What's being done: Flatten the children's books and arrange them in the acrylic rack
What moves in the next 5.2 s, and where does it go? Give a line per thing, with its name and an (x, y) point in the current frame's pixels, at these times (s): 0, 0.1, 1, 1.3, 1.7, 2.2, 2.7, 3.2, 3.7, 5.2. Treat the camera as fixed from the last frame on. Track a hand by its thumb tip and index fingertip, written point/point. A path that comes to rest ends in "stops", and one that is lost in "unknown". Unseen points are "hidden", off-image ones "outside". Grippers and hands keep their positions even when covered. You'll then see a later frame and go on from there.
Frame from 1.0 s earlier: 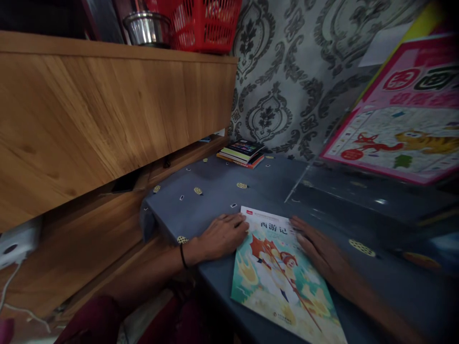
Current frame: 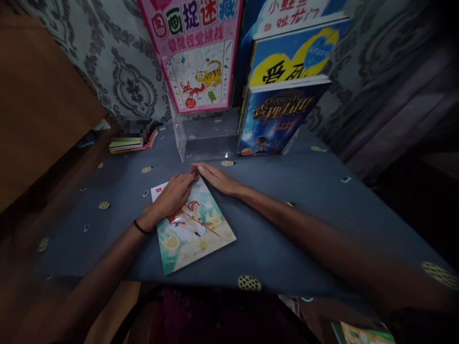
left hand: (192, 186)/(199, 182) (193, 187)/(201, 181) (197, 185)/(205, 176) (198, 185)/(205, 176) (200, 187)/(205, 177) (204, 190)/(210, 178) (205, 190)/(211, 182) (206, 194)/(212, 185) (209, 197)/(214, 194) (221, 239)/(228, 227)
right hand: (197, 167)/(187, 166) (197, 167)/(187, 166) (199, 163)/(189, 168) (199, 163)/(189, 168) (200, 165)/(190, 169) (199, 166)/(191, 170) (198, 168)/(192, 175) stops

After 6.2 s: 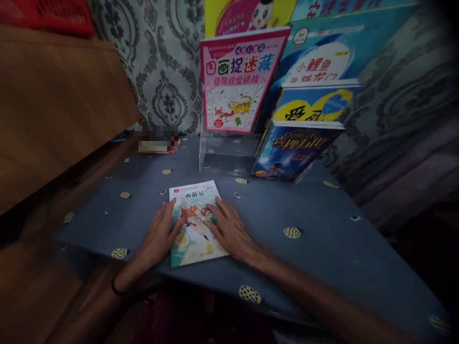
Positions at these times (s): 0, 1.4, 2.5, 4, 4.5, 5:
white and green Journey to the West (西游记) book: (197, 220) (199, 179) (246, 44) (232, 79) (236, 82) (238, 83)
left hand: (180, 218)/(174, 200) (168, 172)/(174, 181) (205, 63)/(204, 69) (198, 81)/(201, 84) (205, 78)/(208, 79) (206, 77)/(207, 75)
right hand: (207, 221)/(205, 207) (229, 180)/(225, 179) (268, 54)/(275, 48) (256, 89)/(255, 90) (242, 112)/(242, 105) (247, 116)/(250, 109)

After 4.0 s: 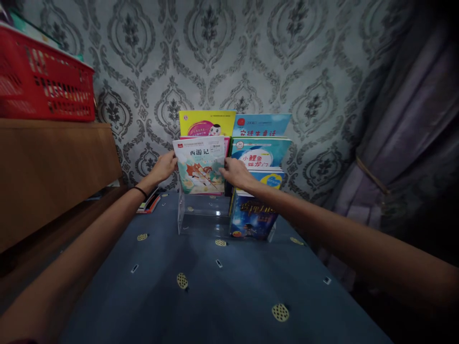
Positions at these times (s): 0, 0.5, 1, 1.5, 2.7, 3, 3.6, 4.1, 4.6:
left hand: (177, 160)/(179, 162) (183, 159)/(185, 158) (183, 158)/(184, 156) (183, 161)/(184, 162) (184, 161)/(184, 161) (185, 157)/(186, 152) (185, 156)/(186, 153) (186, 157)/(186, 155) (182, 167)/(183, 162)
right hand: (220, 170)/(219, 170) (212, 185)/(212, 179) (216, 188)/(218, 182) (215, 191)/(220, 181) (213, 194)/(218, 180) (213, 194)/(218, 180) (212, 194)/(217, 181) (212, 196)/(219, 180) (209, 210)/(209, 193)

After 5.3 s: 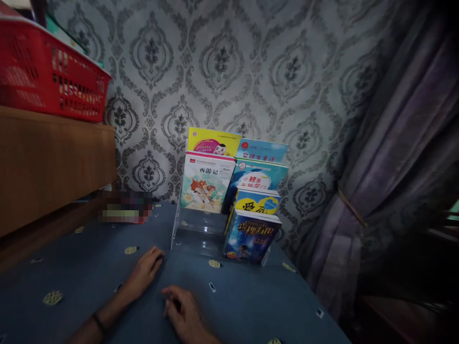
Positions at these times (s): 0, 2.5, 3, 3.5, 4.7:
left hand: (161, 258)/(165, 260) (165, 180)/(169, 174) (142, 218)/(136, 209) (139, 213)/(136, 208) (136, 219)/(134, 210)

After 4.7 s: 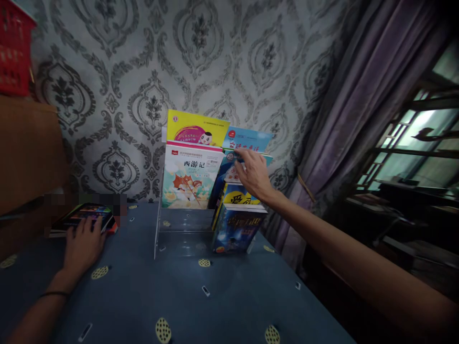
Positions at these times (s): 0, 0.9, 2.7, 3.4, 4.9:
dark blue military sports (军事体育) book: (86, 217) (86, 217) (88, 245) (93, 246) (153, 336)
left hand: (103, 230)/(99, 218) (100, 231)/(100, 218) (127, 246)/(118, 261) (71, 244)/(62, 226) (112, 335)/(111, 330)
right hand: (236, 162)/(231, 152) (184, 177)/(178, 170) (154, 301)/(143, 297) (148, 305)/(135, 309) (183, 300)/(182, 299)

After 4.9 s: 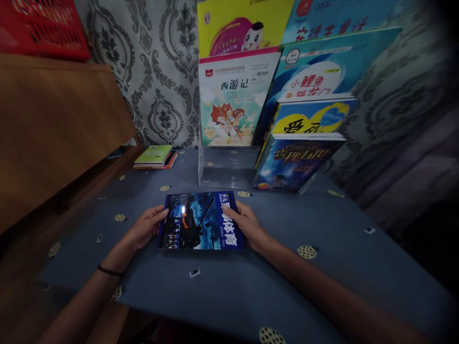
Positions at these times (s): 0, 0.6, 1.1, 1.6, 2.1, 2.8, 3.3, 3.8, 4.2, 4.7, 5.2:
dark blue military sports (军事体育) book: (200, 221) (201, 229) (201, 229) (203, 231) (210, 247) stops
left hand: (175, 210)/(176, 213) (191, 216)/(199, 205) (193, 215)/(200, 208) (192, 217)/(192, 216) (185, 212)/(191, 209) (184, 210)/(191, 209) (186, 210)/(193, 209) (190, 209)/(197, 208) (202, 210)/(211, 209) (218, 209)/(232, 207) (217, 218)/(234, 216)
right hand: (219, 204)/(221, 208) (200, 224)/(192, 210) (200, 226)/(196, 210) (230, 242)/(224, 224) (227, 227)/(222, 216) (185, 241)/(178, 226) (222, 222)/(216, 211) (233, 208)/(223, 200) (236, 203)/(226, 197) (242, 197)/(230, 193) (237, 201)/(228, 196)

